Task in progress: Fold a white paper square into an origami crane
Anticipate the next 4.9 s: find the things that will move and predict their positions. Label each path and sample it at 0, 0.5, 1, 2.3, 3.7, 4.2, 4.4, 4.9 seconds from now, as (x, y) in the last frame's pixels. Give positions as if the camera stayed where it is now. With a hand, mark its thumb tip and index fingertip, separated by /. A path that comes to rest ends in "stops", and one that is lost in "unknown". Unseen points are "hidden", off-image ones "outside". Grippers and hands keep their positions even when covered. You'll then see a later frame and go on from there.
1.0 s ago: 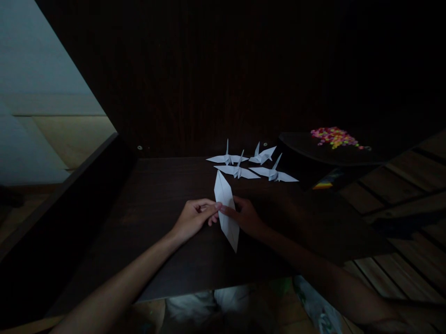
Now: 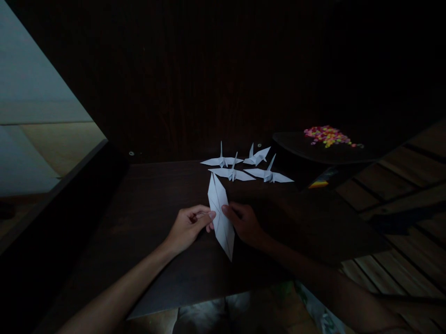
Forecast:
left hand: (218, 215)/(216, 222) (220, 220)/(212, 235) (216, 214)/(212, 234) (218, 216)/(210, 220) (220, 223)/(225, 221) (214, 222)/(223, 222) (212, 223)/(220, 222) (212, 218)/(210, 219)
right hand: (223, 207)/(231, 222) (220, 210)/(230, 225) (220, 210)/(227, 225) (218, 216)/(226, 226) (219, 215)/(224, 227) (219, 215)/(223, 225) (216, 215)/(222, 224) (217, 212)/(223, 219)

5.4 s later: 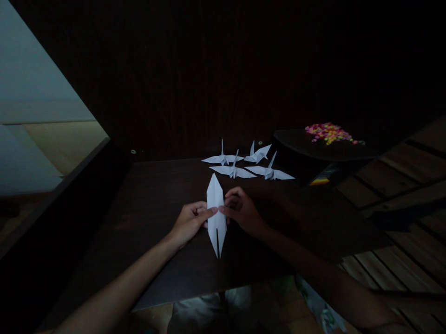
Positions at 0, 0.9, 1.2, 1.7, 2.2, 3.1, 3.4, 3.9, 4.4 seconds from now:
left hand: (219, 210)/(216, 213) (218, 210)/(216, 217) (221, 213)/(218, 215) (220, 214)/(220, 210) (219, 211)/(212, 200) (214, 208)/(204, 186) (214, 208)/(205, 187) (214, 211)/(211, 201) (216, 213)/(215, 205)
right hand: (219, 209)/(228, 198) (219, 208)/(230, 219) (220, 206)/(228, 217) (218, 210)/(227, 221) (221, 206)/(225, 216) (218, 212)/(218, 184) (218, 211)/(217, 184) (218, 210)/(217, 190) (219, 210)/(220, 204)

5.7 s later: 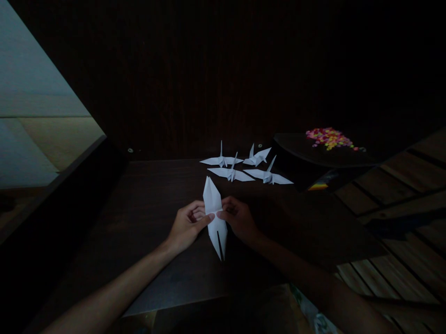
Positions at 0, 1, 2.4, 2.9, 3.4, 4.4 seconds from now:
white folded origami paper: (215, 216) (216, 212) (213, 212) (216, 212) (215, 209) (209, 200)
left hand: (216, 217)/(211, 211) (215, 214)/(211, 212) (212, 215)/(211, 209) (217, 225)/(215, 207) (214, 220)/(211, 201) (212, 215)/(204, 191)
right hand: (218, 214)/(221, 209) (219, 212)/(223, 211) (216, 219)/(221, 203) (220, 211)/(232, 208) (218, 218)/(224, 214) (215, 228)/(214, 204)

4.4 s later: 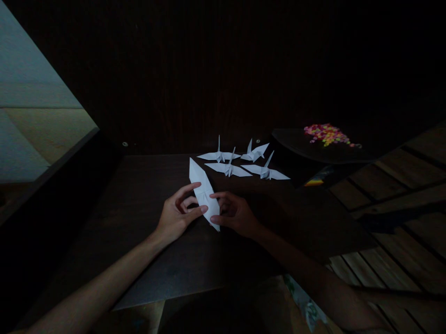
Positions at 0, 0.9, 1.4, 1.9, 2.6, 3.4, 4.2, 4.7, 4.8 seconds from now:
white folded origami paper: (205, 195) (211, 199) (211, 198) (209, 201) (205, 206) (209, 202) (206, 197) stops
left hand: (208, 209)/(201, 185) (209, 214)/(212, 198) (206, 211)/(215, 196) (205, 209)/(209, 200) (208, 207)/(208, 201) (210, 208)/(209, 208) (207, 203)/(206, 196) (206, 202)/(205, 194) (205, 201)/(204, 193)
right hand: (211, 222)/(211, 198) (215, 208)/(212, 196) (219, 206)/(208, 200) (219, 201)/(210, 200) (210, 196)/(207, 194) (214, 190)/(219, 194) (214, 200)/(218, 195) (216, 190)/(214, 198) (214, 193)/(213, 196)

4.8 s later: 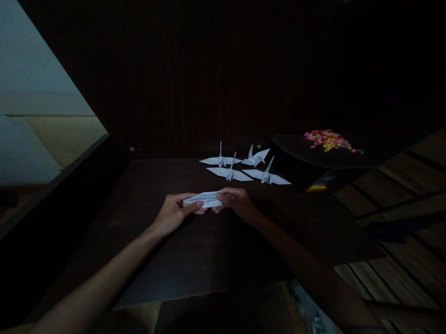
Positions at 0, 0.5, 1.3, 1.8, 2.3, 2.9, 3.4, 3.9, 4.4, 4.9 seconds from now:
left hand: (206, 204)/(206, 196) (204, 201)/(201, 192) (208, 205)/(204, 201) (205, 203)/(202, 199) (208, 208)/(204, 200) (204, 209)/(206, 198) (207, 209)/(205, 199) (208, 210)/(210, 203) (212, 209)/(210, 208) (212, 212)/(210, 215)
right hand: (216, 196)/(214, 200) (214, 204)/(215, 197) (212, 209)/(217, 203) (212, 211)/(214, 204) (209, 219)/(213, 207) (210, 217)/(215, 209) (210, 219)/(214, 213) (211, 214)/(212, 210) (213, 206)/(223, 195) (210, 211)/(218, 216)

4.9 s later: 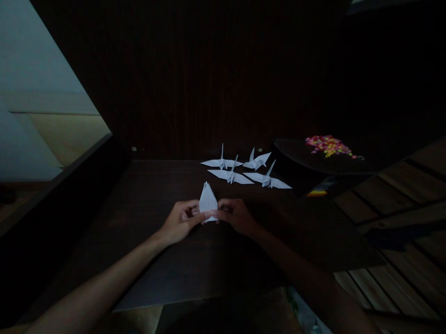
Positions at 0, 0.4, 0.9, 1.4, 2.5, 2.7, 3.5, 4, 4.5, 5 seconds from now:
white folded origami paper: (208, 203) (213, 210) (214, 208) (213, 217) (215, 228) (212, 218) (211, 224) (209, 208) (209, 199) (210, 199)
left hand: (213, 214)/(210, 218) (216, 220)/(216, 213) (214, 216)/(212, 203) (215, 217)/(214, 218) (217, 224)/(216, 230) (214, 217)/(213, 219) (214, 219)/(212, 223) (209, 206)/(203, 191) (211, 212)/(203, 193) (211, 211)/(202, 195)
right hand: (211, 213)/(219, 218) (213, 208)/(220, 214) (214, 205)/(217, 206) (214, 209)/(218, 211) (216, 206)/(226, 219) (214, 212)/(219, 211) (213, 211)/(216, 216) (213, 209)/(217, 196) (214, 210)/(216, 193) (214, 210)/(219, 202)

